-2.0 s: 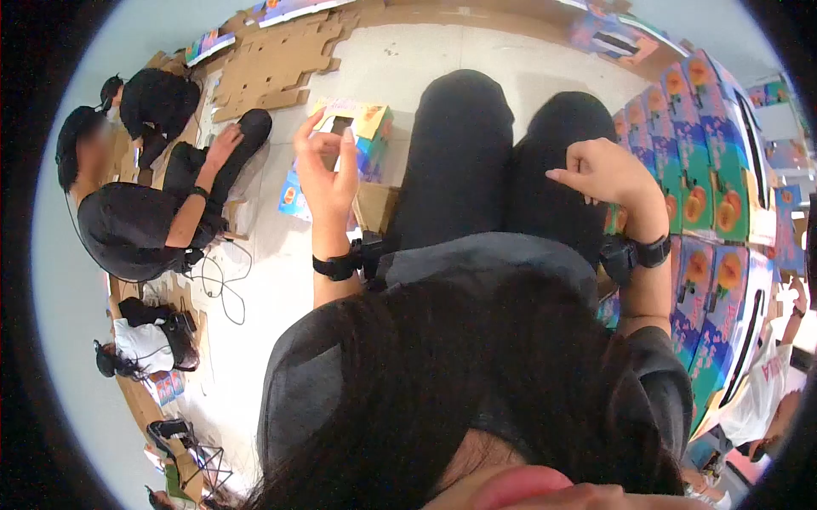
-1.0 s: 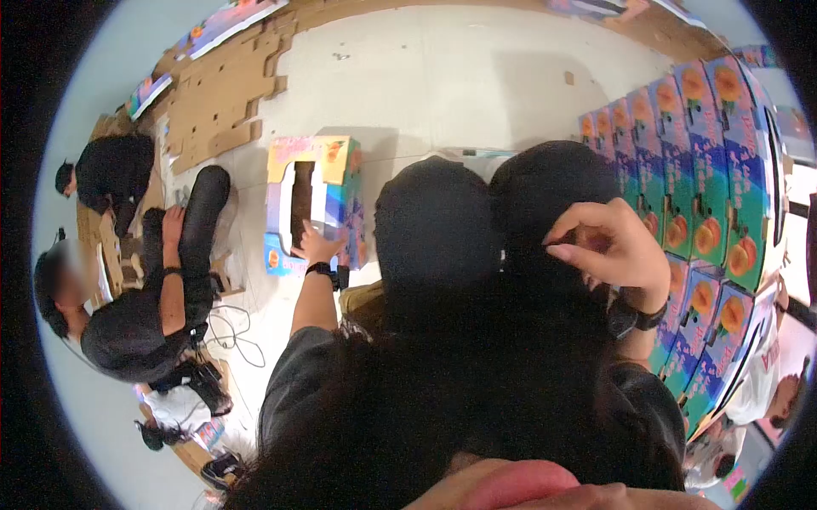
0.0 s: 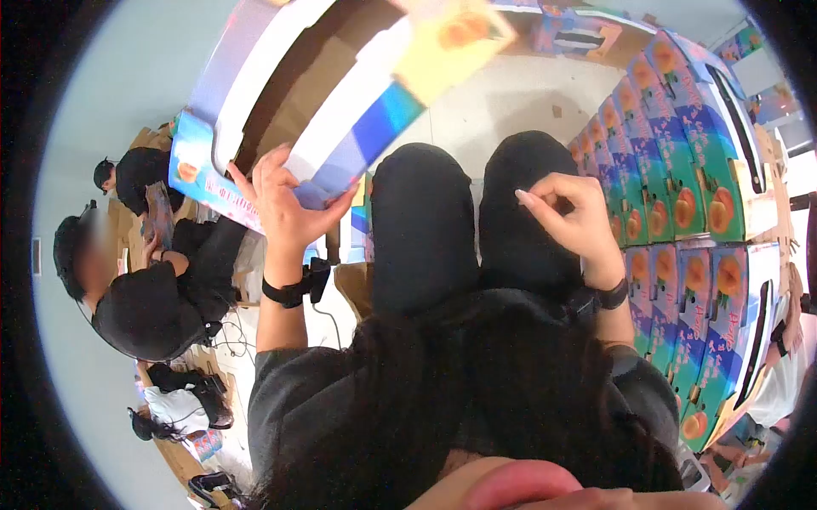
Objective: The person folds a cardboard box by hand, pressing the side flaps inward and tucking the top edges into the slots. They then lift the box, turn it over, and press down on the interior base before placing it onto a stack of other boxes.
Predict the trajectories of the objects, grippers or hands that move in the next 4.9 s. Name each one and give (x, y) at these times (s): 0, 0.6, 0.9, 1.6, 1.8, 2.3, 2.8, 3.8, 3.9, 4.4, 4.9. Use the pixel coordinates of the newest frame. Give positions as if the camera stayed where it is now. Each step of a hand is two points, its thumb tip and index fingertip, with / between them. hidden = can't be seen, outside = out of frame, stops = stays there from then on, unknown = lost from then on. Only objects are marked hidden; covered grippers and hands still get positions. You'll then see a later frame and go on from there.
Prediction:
colorful peach-print cardboard box: (329, 96) (486, 220) (494, 181) (498, 198) (503, 247) (516, 338) (499, 316) (503, 302) (498, 267) (486, 248) (493, 183)
left hand: (346, 184)/(296, 176) (446, 310)/(405, 308) (458, 300)/(429, 262) (345, 187)/(457, 170) (314, 223)/(387, 148) (336, 314)/(386, 206) (376, 360)/(423, 244) (371, 283)/(426, 221) (406, 333)/(463, 258) (476, 314)/(480, 281) (479, 216)/(457, 177)
right hand: (521, 197)/(534, 204) (590, 292)/(627, 270) (536, 258)/(561, 225) (538, 264)/(553, 218) (543, 311)/(547, 278) (664, 371)/(713, 373) (699, 304)/(713, 291) (682, 290)/(717, 265) (690, 275)/(717, 252) (693, 196)/(709, 167) (582, 236)/(607, 195)

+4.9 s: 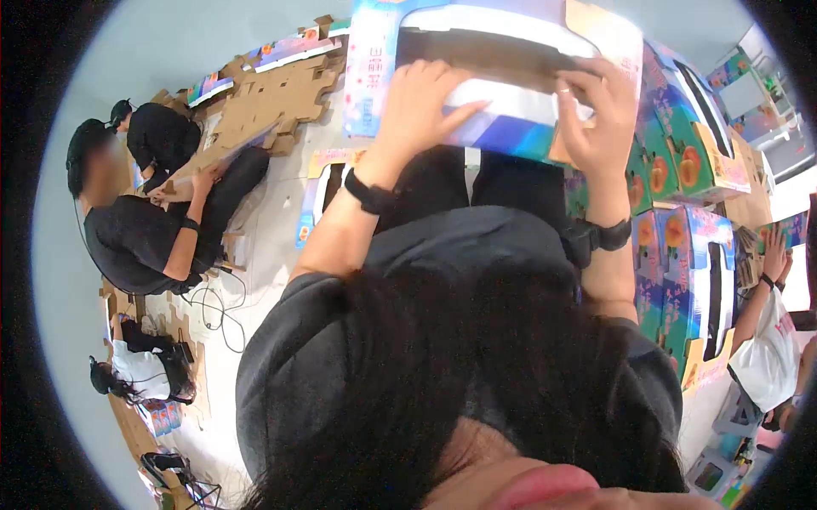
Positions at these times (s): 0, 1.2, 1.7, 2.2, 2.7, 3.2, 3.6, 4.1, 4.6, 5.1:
colorful peach-print cardboard box: (492, 66) (492, 62) (489, 64) (491, 63) (494, 64) (496, 76) (503, 87) (517, 86) (512, 82) (510, 83)
left hand: (480, 106)/(466, 78) (488, 112)/(468, 73) (480, 106)/(462, 73) (442, 86)/(414, 45) (425, 131)/(382, 83) (355, 136)/(361, 127) (380, 156)/(379, 137) (408, 160)/(395, 125) (430, 164)/(411, 125) (439, 169)/(424, 129)
right hand: (553, 92)/(566, 68) (512, 98)/(543, 92) (494, 139)/(503, 73) (498, 139)/(497, 67) (501, 143)/(502, 76) (509, 158)/(503, 99) (512, 177)/(504, 126) (521, 169)/(539, 114) stops

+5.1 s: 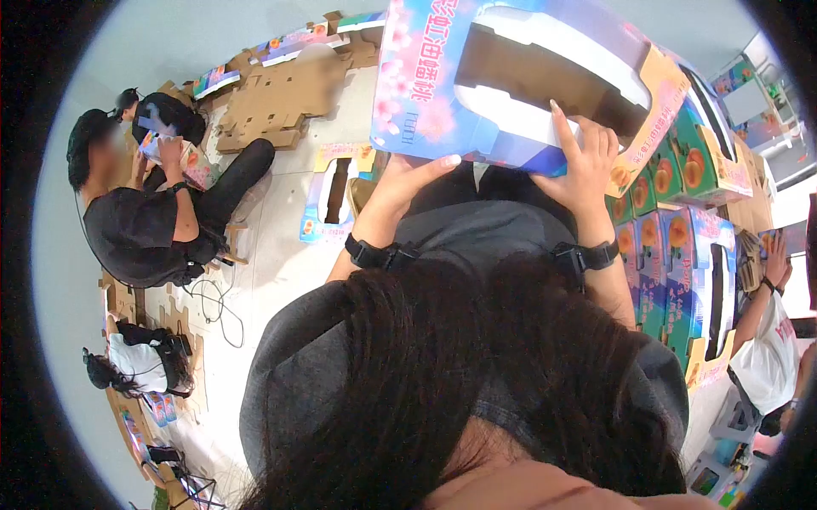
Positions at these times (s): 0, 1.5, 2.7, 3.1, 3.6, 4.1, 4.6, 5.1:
colorful peach-print cardboard box: (526, 79) (644, 79) (720, 294) (732, 296) stops
left hand: (454, 160)/(439, 121) (433, 178)/(409, 103) (385, 129)/(403, 117) (360, 124)/(372, 115) (311, 135)/(318, 136) (301, 173)/(306, 172) (372, 176)/(369, 173) (376, 171)/(378, 167)
right hand: (536, 164)/(549, 105) (629, 169)/(671, 109) (719, 267)/(747, 248) (523, 212)/(543, 204) (451, 227)/(470, 233) (460, 216)/(493, 214) (467, 180)/(501, 177) (469, 175)/(496, 179)

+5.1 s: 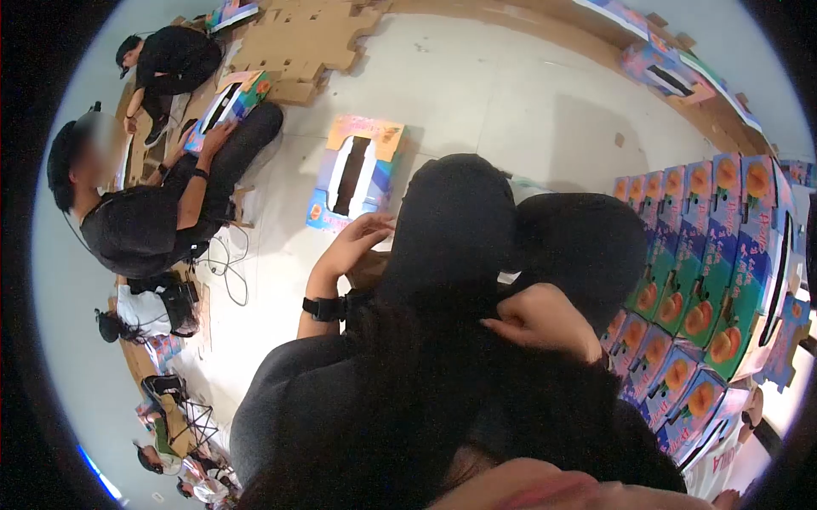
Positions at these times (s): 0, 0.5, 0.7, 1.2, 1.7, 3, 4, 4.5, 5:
colorful peach-print cardboard box: (226, 110) (226, 110) (226, 110) (226, 110) (348, 166) (346, 126) (308, 95) (484, 59) (550, 150)
left hand: (386, 233)/(391, 219) (381, 231)/(383, 223) (377, 228)/(381, 219) (377, 229)/(381, 220) (336, 207)/(324, 191) (361, 210)/(322, 185) (324, 238)/(277, 231) (400, 380)/(358, 388) (457, 390)/(444, 382)
right hand: (488, 323)/(518, 326) (487, 323)/(518, 326) (484, 323)/(514, 325) (485, 327)/(508, 327) (486, 319)/(509, 321) (469, 326)/(496, 323) (479, 328)/(512, 322) outside (551, 395)/(593, 377)

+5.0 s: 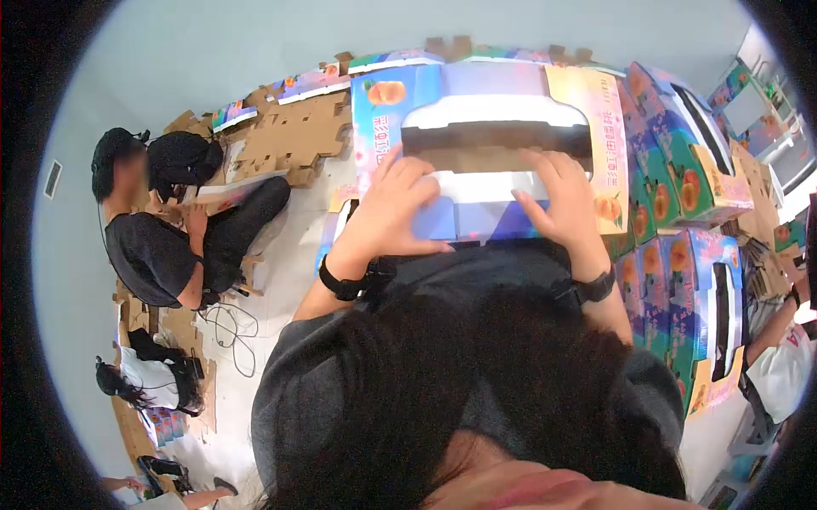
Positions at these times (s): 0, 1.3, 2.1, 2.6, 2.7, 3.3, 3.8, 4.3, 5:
colorful peach-print cardboard box: (490, 150) (492, 167) (473, 194) (481, 195) (485, 187) (495, 165) stops
left hand: (447, 241)/(428, 203) (489, 243)/(503, 227) (429, 216)/(383, 125) (433, 186)/(387, 116) (426, 159)/(391, 99) (488, 247)/(480, 169) (481, 252)/(478, 176) stops
right hand: (514, 194)/(526, 155) (635, 121)/(628, 121) (624, 187)/(616, 163) (617, 167)/(609, 153) (606, 137)/(601, 125) (521, 200)/(544, 151) (518, 205)/(539, 170) (522, 204)/(541, 173) unknown

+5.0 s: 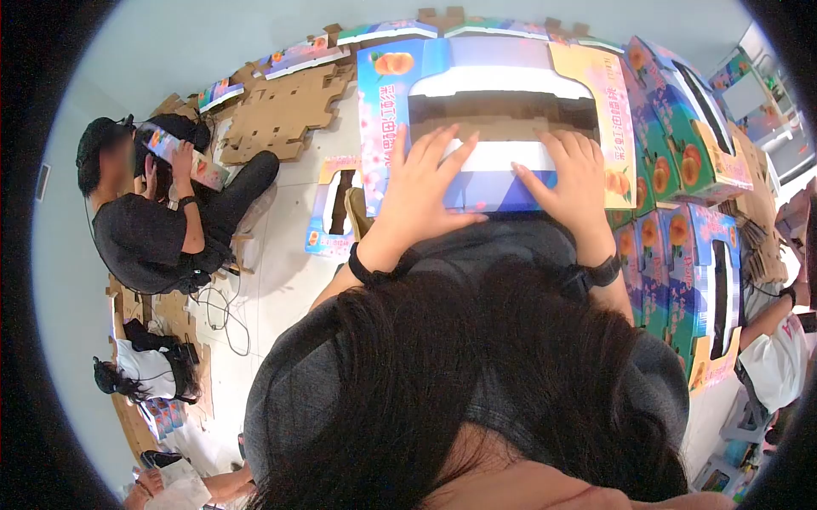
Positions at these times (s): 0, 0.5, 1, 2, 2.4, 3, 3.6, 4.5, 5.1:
colorful peach-print cardboard box: (498, 125) (496, 125) (498, 126) (492, 111) (493, 114) (565, 101) (468, 93) (474, 99) (475, 95)
left hand: (479, 215)/(478, 137) (481, 216)/(476, 137) (346, 137)/(343, 117) (373, 162)/(388, 157) (376, 167)/(377, 150) (383, 181)/(349, 102) (379, 169)/(381, 142) (376, 168)/(384, 149) (369, 164)/(380, 143)

